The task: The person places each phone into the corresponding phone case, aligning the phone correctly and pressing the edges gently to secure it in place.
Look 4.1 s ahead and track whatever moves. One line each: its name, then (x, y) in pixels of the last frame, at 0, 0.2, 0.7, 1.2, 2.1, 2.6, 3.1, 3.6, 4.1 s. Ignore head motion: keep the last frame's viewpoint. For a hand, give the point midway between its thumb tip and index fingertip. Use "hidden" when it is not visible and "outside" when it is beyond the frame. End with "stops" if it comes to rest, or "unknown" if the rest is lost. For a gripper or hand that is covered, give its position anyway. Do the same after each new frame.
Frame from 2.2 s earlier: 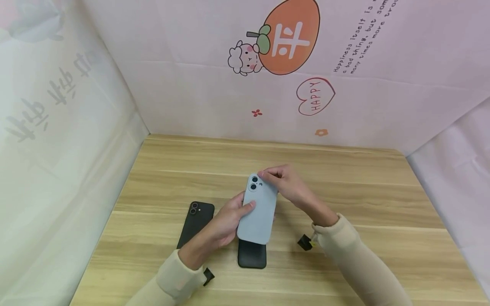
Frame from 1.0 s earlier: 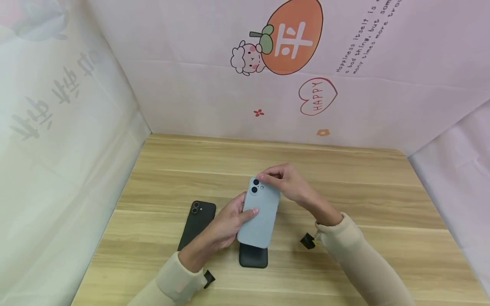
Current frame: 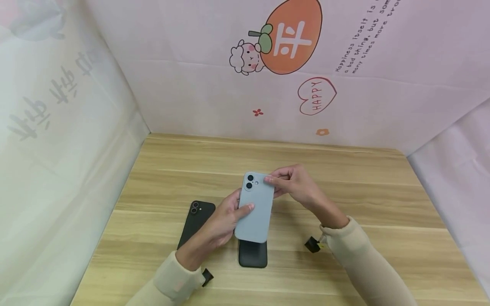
phone in light blue case: (255, 207) (255, 209) (254, 209) (255, 210) (250, 204) (245, 193) (247, 203) (247, 195) (251, 195)
left hand: (259, 196) (259, 197) (258, 197) (255, 198) (251, 192) (243, 183) (244, 186) (239, 181) (241, 183)
right hand: (269, 182) (270, 183) (269, 184) (268, 185) (264, 200) (263, 198) (266, 206) (272, 192) (280, 188)

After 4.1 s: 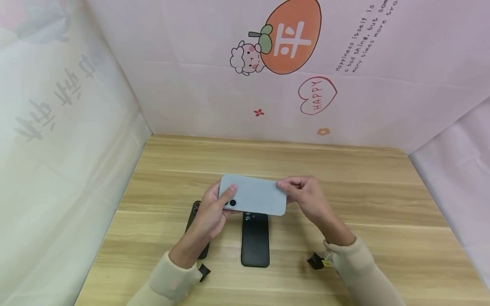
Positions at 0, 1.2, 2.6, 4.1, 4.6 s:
phone in light blue case: (253, 195) (245, 186) (251, 203) (249, 185) (239, 181)
left hand: (242, 182) (233, 176) (243, 187) (246, 183) (238, 176)
right hand: (281, 187) (269, 197) (269, 202) (261, 191) (252, 185)

